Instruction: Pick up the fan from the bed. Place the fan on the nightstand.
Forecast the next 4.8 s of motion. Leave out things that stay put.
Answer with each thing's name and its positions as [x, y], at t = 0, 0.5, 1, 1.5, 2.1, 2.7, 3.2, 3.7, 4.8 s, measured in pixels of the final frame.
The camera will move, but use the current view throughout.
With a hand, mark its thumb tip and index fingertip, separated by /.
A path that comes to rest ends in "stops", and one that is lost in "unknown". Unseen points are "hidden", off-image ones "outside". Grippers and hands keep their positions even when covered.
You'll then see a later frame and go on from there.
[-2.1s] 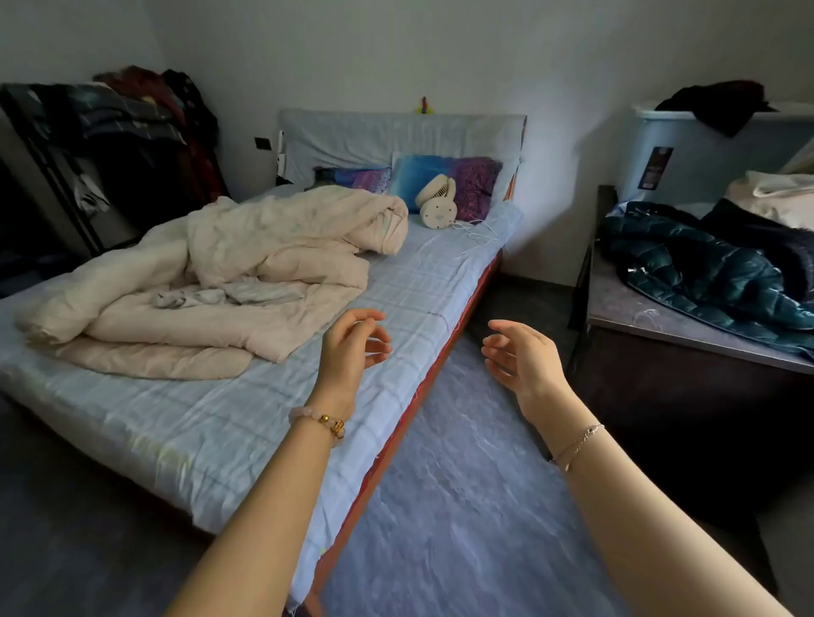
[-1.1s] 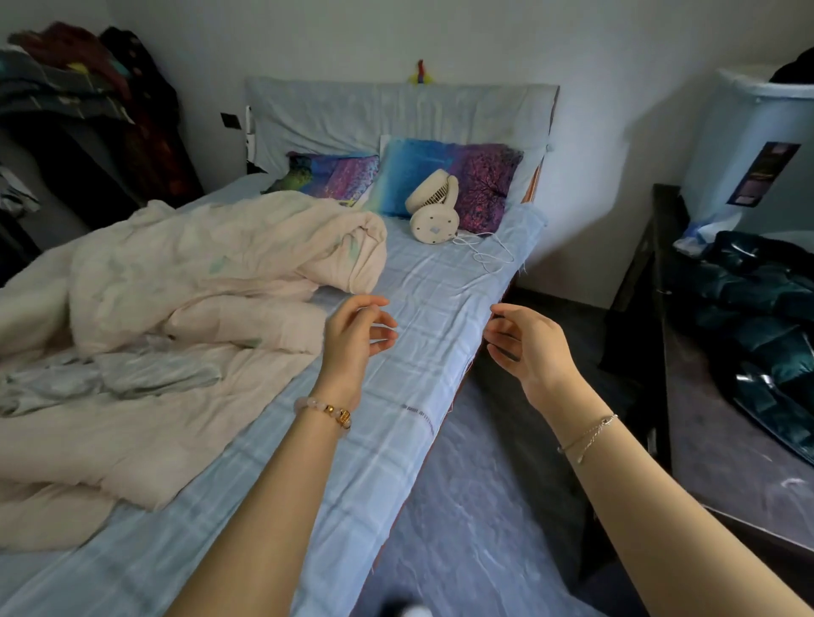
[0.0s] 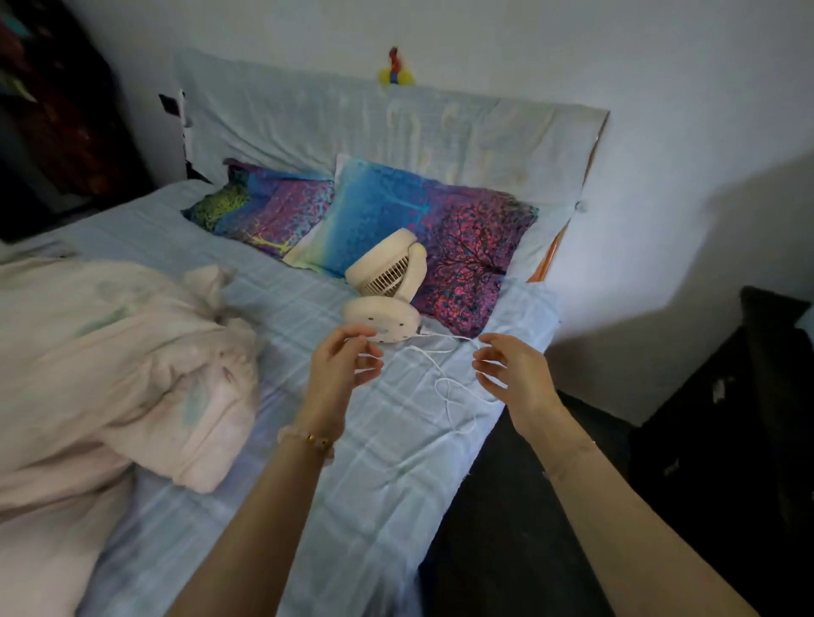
cream desk fan: [387, 280] [387, 280] [387, 280] [390, 279] [398, 262] [455, 165] [580, 115] [756, 121] hidden
white power cord: [443, 375] [443, 375] [443, 375] [444, 379] [439, 364] [471, 321] [515, 306] [587, 365] [665, 534]
left hand: [364, 342]/[376, 335] [372, 300]/[381, 294] [345, 304]/[342, 319] [350, 305]/[354, 314] [360, 296]/[366, 298] [396, 218]/[415, 220] [490, 191]/[519, 192] [607, 198]/[643, 191] outside
right hand: [489, 341]/[477, 339] [456, 295]/[448, 294] [422, 301]/[411, 318] [398, 308]/[390, 307] [415, 293]/[410, 293] [478, 226]/[467, 218] [606, 203]/[589, 197] [775, 230]/[746, 220] unknown

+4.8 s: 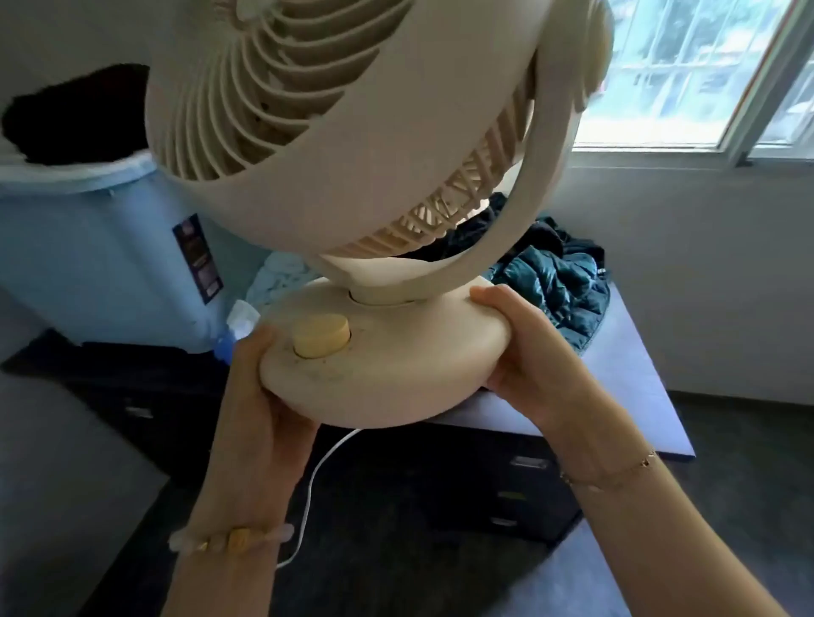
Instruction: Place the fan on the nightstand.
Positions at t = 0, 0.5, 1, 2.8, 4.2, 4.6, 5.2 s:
cream desk fan: [375, 184] outside outside [615, 303] [607, 338] [620, 331] [633, 328]
white power cord: [309, 496] [615, 504] [797, 507] [717, 393] [723, 467] stops
left hand: [275, 323]/[317, 298] [636, 303]/[700, 300] [751, 299]/[756, 295] [624, 387]/[622, 390] [594, 418]/[580, 413] [614, 417]/[592, 412] [615, 417]/[592, 409]
right hand: [464, 289]/[443, 290] outside/[778, 303] outside [667, 354]/[644, 352] unknown

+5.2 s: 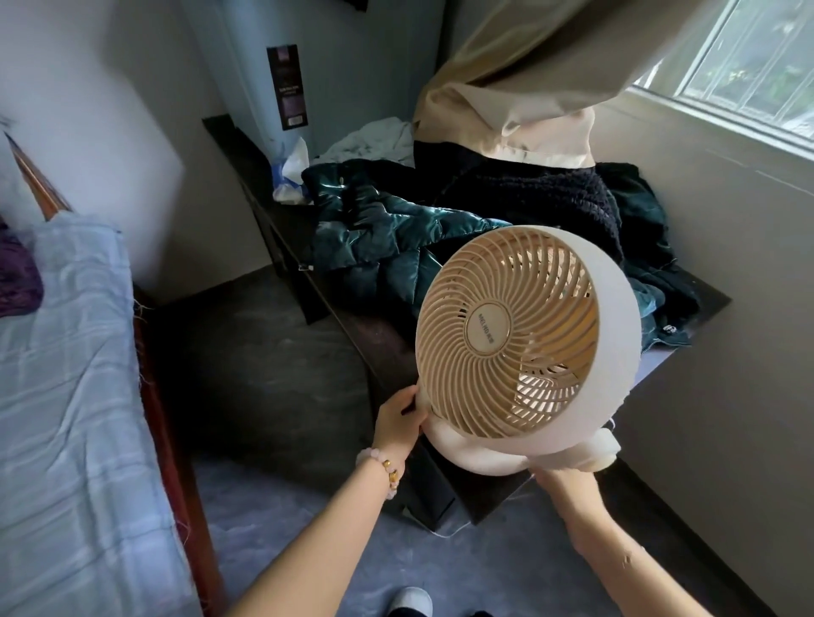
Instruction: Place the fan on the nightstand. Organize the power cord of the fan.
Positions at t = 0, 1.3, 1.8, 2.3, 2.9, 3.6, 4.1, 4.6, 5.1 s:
cream desk fan: [521, 354] [535, 355] [522, 359] [530, 359] [529, 361] [540, 359] stops
left hand: [424, 409]/[425, 391] [427, 377]/[424, 365] [421, 384]/[450, 368] [421, 386]/[457, 374] [431, 383]/[454, 379] [640, 242]/[681, 229] [789, 392]/outside [574, 514]/[598, 507] [476, 569]/[484, 560]
right hand: [524, 460]/[527, 453] [589, 301]/[552, 231] [551, 318]/[518, 242] [555, 316]/[527, 242] [563, 300]/[541, 227] [719, 292]/[698, 296] outside [755, 522]/[738, 511] [567, 542]/[556, 538]

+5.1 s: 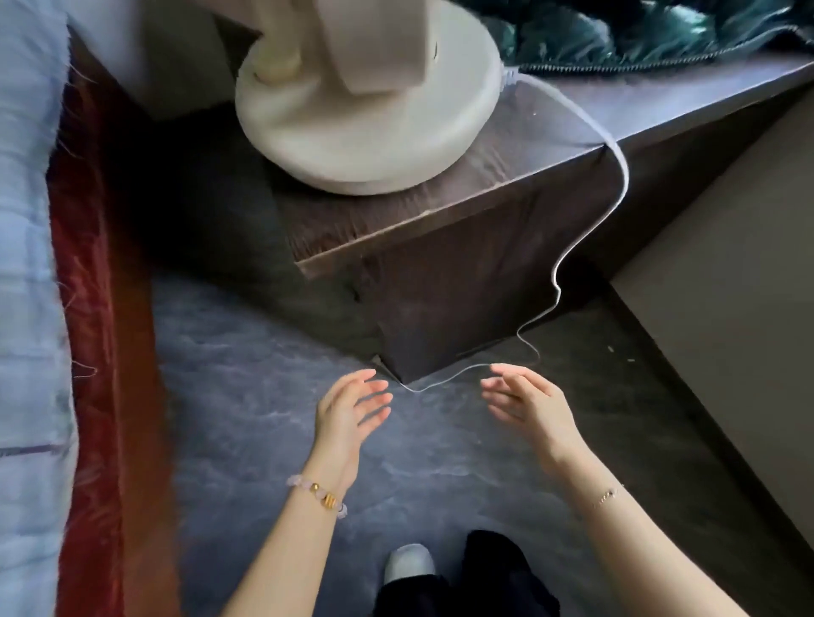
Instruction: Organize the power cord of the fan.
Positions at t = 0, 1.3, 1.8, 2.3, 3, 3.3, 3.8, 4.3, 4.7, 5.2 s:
white power cord: [547, 309] [494, 401] [593, 356] [525, 308] [520, 296] [420, 165] [318, 392] [429, 366] [470, 383] [400, 241]
left hand: [364, 384]/[376, 375] [395, 424]/[393, 416] [463, 404]/[503, 449] unknown
right hand: [502, 376]/[486, 369] [455, 413]/[447, 414] [630, 365]/[650, 431] unknown

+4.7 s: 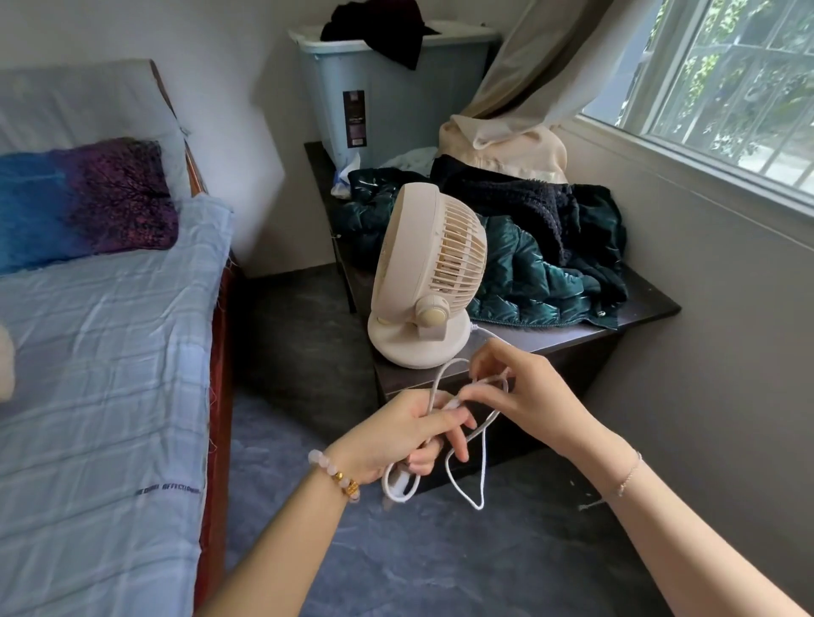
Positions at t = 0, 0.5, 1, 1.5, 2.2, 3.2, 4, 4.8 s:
white power cord: [452, 426] [438, 384] [441, 374] [380, 359] [461, 434] [512, 324] [507, 358] [525, 327]
left hand: [466, 412]/[471, 427] [443, 345]/[459, 357] [451, 341]/[470, 332] [350, 290]/[362, 292] [486, 380]/[496, 415] [518, 283]/[530, 285] [501, 333]/[506, 338] [518, 311]/[529, 309]
right hand: [451, 394]/[477, 374] [458, 376]/[449, 351] [445, 392]/[424, 378] [478, 432]/[464, 452] [470, 407]/[507, 374] [529, 316]/[510, 305] [530, 356]/[505, 351] [533, 333]/[533, 323]

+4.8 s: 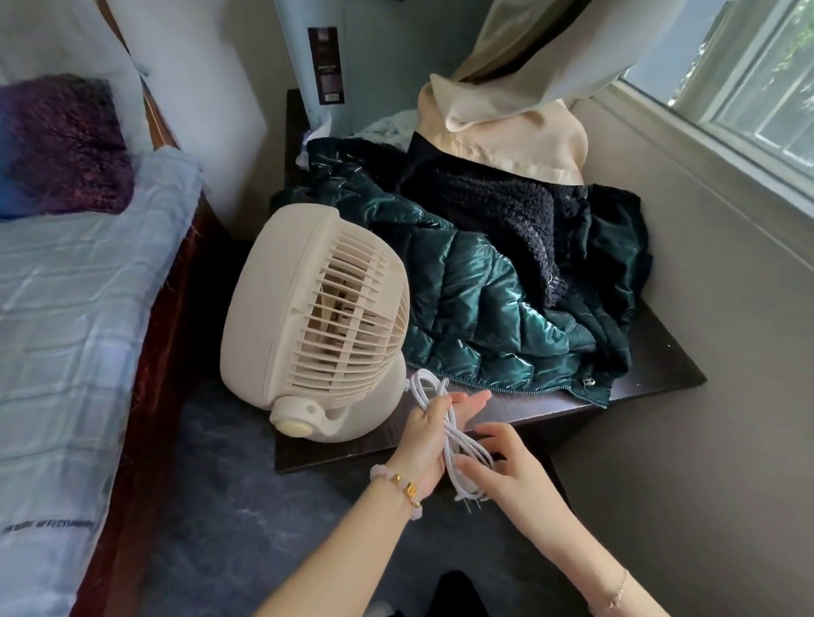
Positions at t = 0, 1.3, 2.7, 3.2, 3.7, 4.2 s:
white power cord: [452, 433] [502, 326] [432, 321] [423, 323] [428, 331] [434, 329]
left hand: [452, 398]/[468, 398] [480, 332]/[490, 328] [467, 351]/[429, 331] [448, 356]/[429, 329] [443, 358]/[427, 333] [447, 362]/[431, 336]
right hand: [454, 456]/[462, 431] [485, 319]/[469, 328] [439, 323]/[429, 307] [438, 328]/[436, 332] [449, 333]/[444, 341] [467, 345]/[450, 323]

